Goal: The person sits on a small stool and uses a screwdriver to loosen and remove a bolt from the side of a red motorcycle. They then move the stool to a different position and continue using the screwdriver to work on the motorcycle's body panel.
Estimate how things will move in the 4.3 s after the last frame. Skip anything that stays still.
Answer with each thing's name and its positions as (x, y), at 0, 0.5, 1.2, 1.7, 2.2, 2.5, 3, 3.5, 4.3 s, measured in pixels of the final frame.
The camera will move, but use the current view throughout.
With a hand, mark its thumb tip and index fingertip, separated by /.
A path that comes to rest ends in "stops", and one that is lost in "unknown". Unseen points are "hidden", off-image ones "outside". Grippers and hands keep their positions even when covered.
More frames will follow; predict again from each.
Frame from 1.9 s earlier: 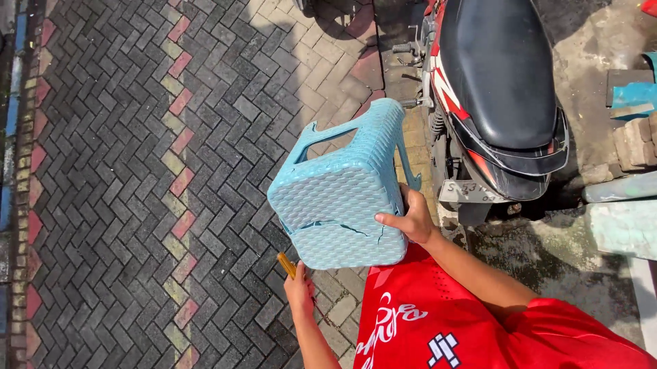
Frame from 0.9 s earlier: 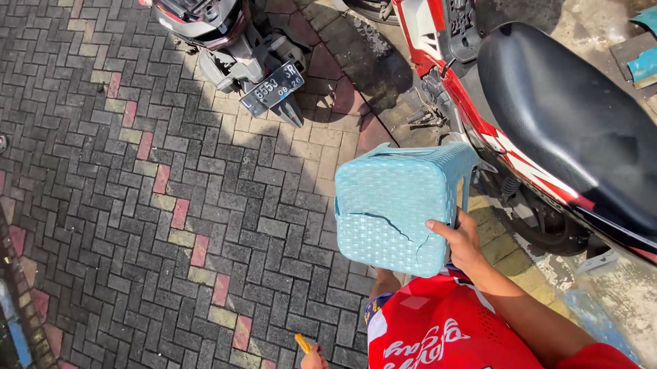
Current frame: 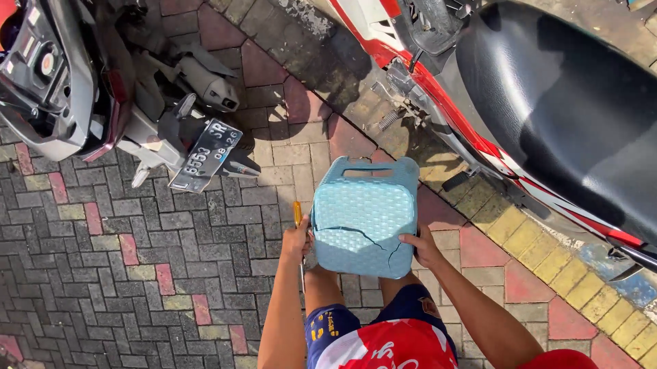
light blue plastic stool: (365, 220) (348, 181) (347, 163) stops
yellow-handled screwdriver: (300, 228) (310, 185) (311, 194) (300, 167) (393, 130) (388, 130) (376, 105) (366, 101) (330, 102)
left hand: (305, 215)/(308, 232) (317, 177)/(306, 182) (317, 193)/(313, 201) (313, 162)/(304, 175) (400, 135)/(388, 143) (394, 139)/(383, 145) (381, 109)/(374, 114) (376, 102)/(366, 104) (340, 90)/(332, 98)
right hand: (395, 235)/(397, 221) (366, 197)/(374, 197) (348, 200)/(358, 202) (428, 167)/(424, 162) (520, 48)/(555, 18) (513, 52)/(551, 20) (505, 57)/(541, 33) unknown

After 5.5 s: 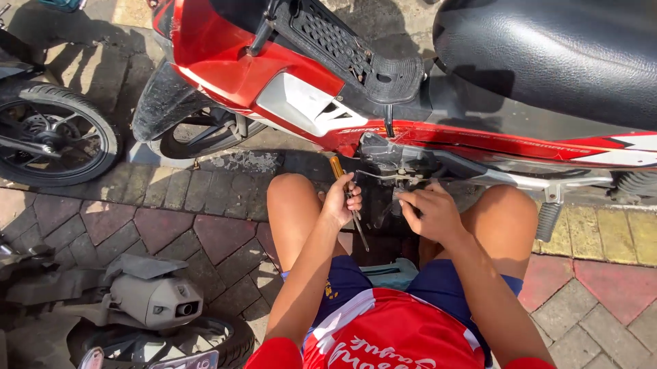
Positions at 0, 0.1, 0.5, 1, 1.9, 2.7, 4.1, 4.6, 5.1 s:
yellow-handled screwdriver: (347, 195) (355, 196) (376, 193) (371, 201) (370, 207) (370, 199) (337, 217) (318, 166) (308, 108)
small metal wrench: (349, 197) (357, 197) (380, 195) (373, 208) (373, 218) hidden (340, 206) hidden hidden
small metal bolt: hidden hidden hidden hidden hidden hidden (380, 192) (388, 176) (331, 95)
left hand: (354, 175)/(350, 189) (358, 169)/(358, 184) (372, 167)/(381, 181) (360, 175)/(382, 188) (360, 187)/(374, 194) (363, 183)/(375, 190) (355, 201)/(347, 217) (337, 157)/(336, 166) (314, 106)/(315, 117)
right hand: (403, 203)/(399, 200) (402, 195)/(399, 190) (395, 195)/(392, 191) (392, 184)/(390, 180) (380, 205)/(380, 197) (372, 213)/(373, 209) (382, 198)/(380, 189) (394, 183)/(391, 175) (334, 101)/(334, 94)

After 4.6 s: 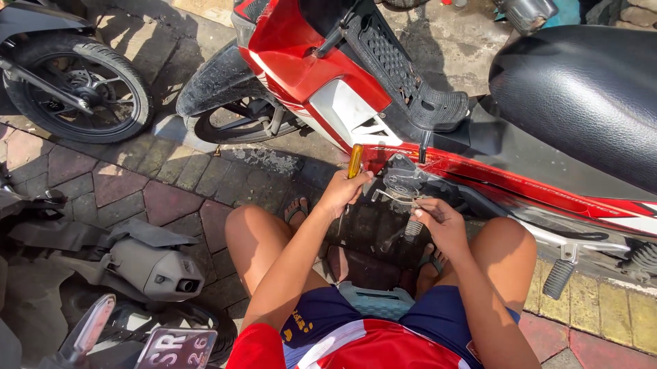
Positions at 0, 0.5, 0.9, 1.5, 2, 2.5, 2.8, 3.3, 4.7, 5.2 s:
yellow-handled screwdriver: (351, 179) (353, 123) (356, 118) (338, 100) (328, 85) (359, 83) hidden hidden (338, 128) (364, 150)
small metal wrench: hidden hidden hidden hidden hidden hidden hidden hidden (341, 128) (360, 142)
small metal bolt: (415, 204) (383, 116) (319, 53) (324, 41) (324, 42) (318, 40) (303, 59) hidden (312, 54) (312, 54)
left hand: (372, 175)/(368, 184) (360, 123)/(357, 134) (360, 121)/(359, 129) (344, 103)/(323, 71) (334, 76)/(339, 80) (367, 77)/(363, 65) (374, 79)/(361, 63) (366, 90)/(356, 84) (344, 99)/(351, 121) (357, 117)/(372, 155)
right hand: (419, 212)/(417, 204) (385, 122)/(387, 115) (319, 54)/(322, 42) (323, 44)/(327, 38) (324, 42)/(324, 37) (319, 39)/(318, 36) (308, 60)/(307, 57) (310, 56)/(312, 56) (362, 136)/(372, 123) (359, 129)/(371, 124)

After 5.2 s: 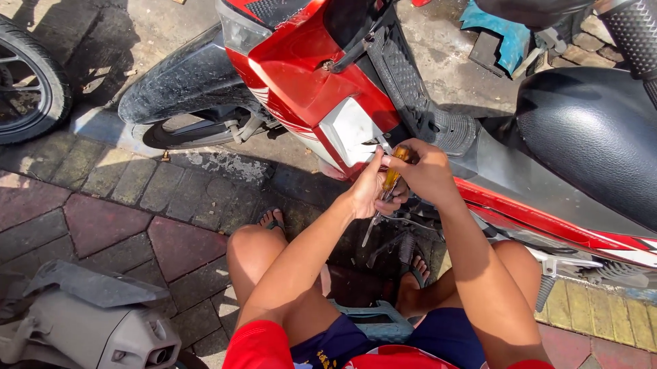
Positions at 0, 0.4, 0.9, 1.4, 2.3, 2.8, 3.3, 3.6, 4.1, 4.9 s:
yellow-handled screwdriver: (388, 184) (416, 166) (365, 178) (332, 155) (311, 139) (314, 135) (302, 127) (308, 133) (305, 125) (301, 126)
small metal wrench: (383, 174) (390, 187) (365, 209) (286, 145) (289, 128) (290, 123) (273, 121) (266, 121) (254, 130) (257, 143)
left hand: (380, 145)/(397, 190) (400, 149)/(395, 180) (393, 168)/(376, 176) (309, 123)/(297, 148) (319, 122)/(311, 147) (319, 117)/(317, 141) (292, 114)/(316, 131) (290, 113)/(303, 128) (275, 118)/(284, 129) (277, 140)/(280, 153)
right hand: (383, 160)/(394, 152) (411, 151)/(424, 140) (408, 193)/(395, 178) (335, 179)/(325, 177) (309, 159)/(300, 164) (306, 149)/(302, 159) (306, 138)/(287, 143) (302, 137)/(294, 152) (307, 138)/(293, 139) (309, 130)/(284, 130)

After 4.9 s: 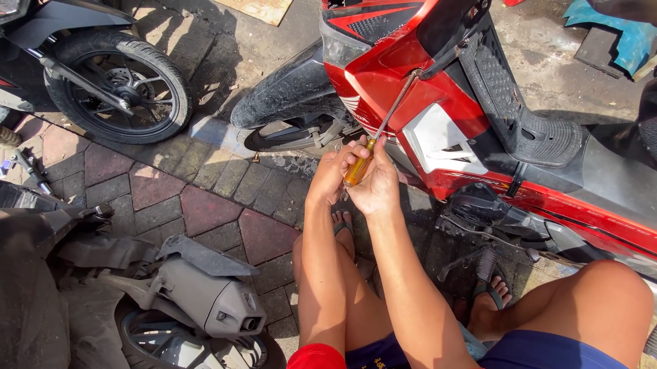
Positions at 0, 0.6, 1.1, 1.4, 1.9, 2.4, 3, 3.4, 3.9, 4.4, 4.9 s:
small metal wrench: (337, 150) (327, 164) (318, 178) (317, 178) (317, 181) (335, 177) (318, 175) (317, 175) (323, 179) (333, 181) (328, 178)
left hand: (355, 147)/(357, 159) (342, 173)/(333, 204) (344, 178)/(339, 193) (349, 181)/(343, 191) (355, 182)/(346, 188) (354, 162)/(352, 179) (340, 169)/(351, 181) (341, 166)/(343, 182) (344, 167)/(343, 179) (357, 171)/(355, 173) (346, 165)/(352, 186)
right hand: (386, 138)/(362, 138) (385, 137)/(359, 140) (374, 136)/(359, 145) (363, 142)/(360, 146) (355, 145)/(354, 147) (359, 143)/(358, 146) (365, 136)/(356, 132) (365, 134)/(356, 130) (358, 138)/(356, 129) stops

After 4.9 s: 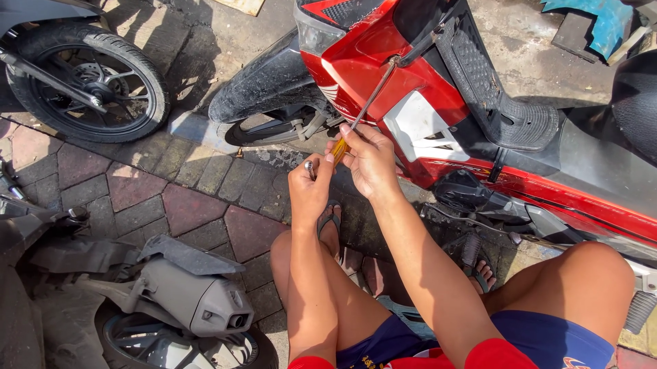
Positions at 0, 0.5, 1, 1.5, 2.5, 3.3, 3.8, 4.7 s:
small metal wrench: (310, 169) (319, 174) (320, 167) (315, 153) (316, 161) (337, 171) (325, 172) (334, 182)
left hand: (327, 155)/(335, 176) (334, 157)/(334, 188) (326, 156)/(340, 181) (317, 137)/(329, 160) (319, 148)/(335, 162) (336, 153)/(343, 167) (341, 161)/(340, 176) (342, 167)/(328, 161)
right hand: (342, 126)/(343, 126) (343, 128)/(347, 128) (351, 118)/(346, 121) (373, 103)/(353, 106) (375, 106)/(355, 112) (360, 119)/(349, 126) (363, 117)/(346, 121) (340, 136)/(341, 129)

